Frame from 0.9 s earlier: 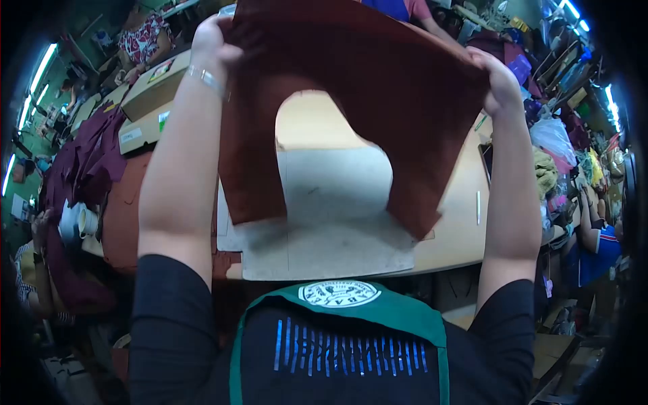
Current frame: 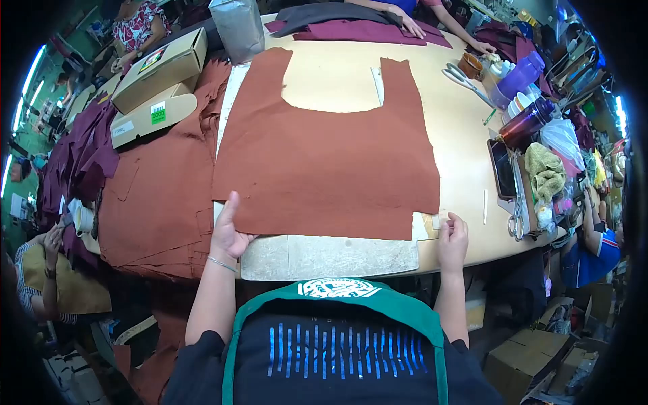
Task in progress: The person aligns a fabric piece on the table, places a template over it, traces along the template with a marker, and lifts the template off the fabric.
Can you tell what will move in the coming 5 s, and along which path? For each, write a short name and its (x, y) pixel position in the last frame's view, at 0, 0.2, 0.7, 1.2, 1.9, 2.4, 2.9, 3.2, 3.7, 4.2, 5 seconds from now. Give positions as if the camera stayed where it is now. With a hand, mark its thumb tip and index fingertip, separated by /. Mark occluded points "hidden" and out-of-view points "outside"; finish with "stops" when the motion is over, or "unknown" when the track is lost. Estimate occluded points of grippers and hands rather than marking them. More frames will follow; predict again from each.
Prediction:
rust-brown U-shaped fabric piece: (329, 170) (325, 171) (334, 171) (346, 204) (352, 188) (372, 200) (364, 200) (361, 200) (361, 201) (368, 188) (366, 183)
gray pattern template with taped edge: (332, 255) (332, 255) (332, 258) (484, 190) (493, 124) (550, 127) (526, 159) (530, 173) (569, 205) (579, 229) (591, 250)
left hand: (239, 196)/(247, 189) (260, 208)/(250, 194) (260, 216)/(254, 197) (246, 248)/(240, 226) (301, 257)/(296, 215) (398, 260)/(406, 229) unknown
right hand: (443, 222)/(446, 213) (438, 217)/(440, 210) (450, 206)/(447, 186) (528, 213)/(524, 201) (533, 144)/(534, 133) (566, 179)/(571, 171) (572, 262)/(583, 253) (576, 284)/(588, 276) (583, 345)/(591, 343) unknown

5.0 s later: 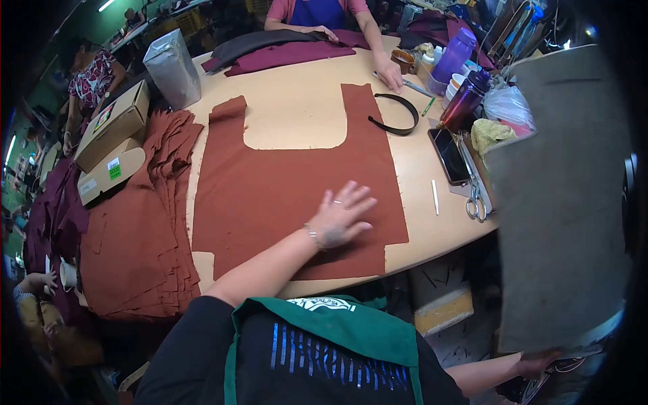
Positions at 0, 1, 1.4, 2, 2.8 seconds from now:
rust-brown U-shaped fabric piece: (299, 202) (285, 199) hidden hidden (297, 220)
gray pattern template with taped edge: (567, 208) (474, 188) (470, 180) (472, 173) hidden
left hand: (365, 235)/(367, 203) (334, 277)/(338, 246) unknown
right hand: (553, 355)/(559, 350) (549, 330)/(556, 309) (547, 323)/(552, 300) (551, 325)/(556, 295) unknown

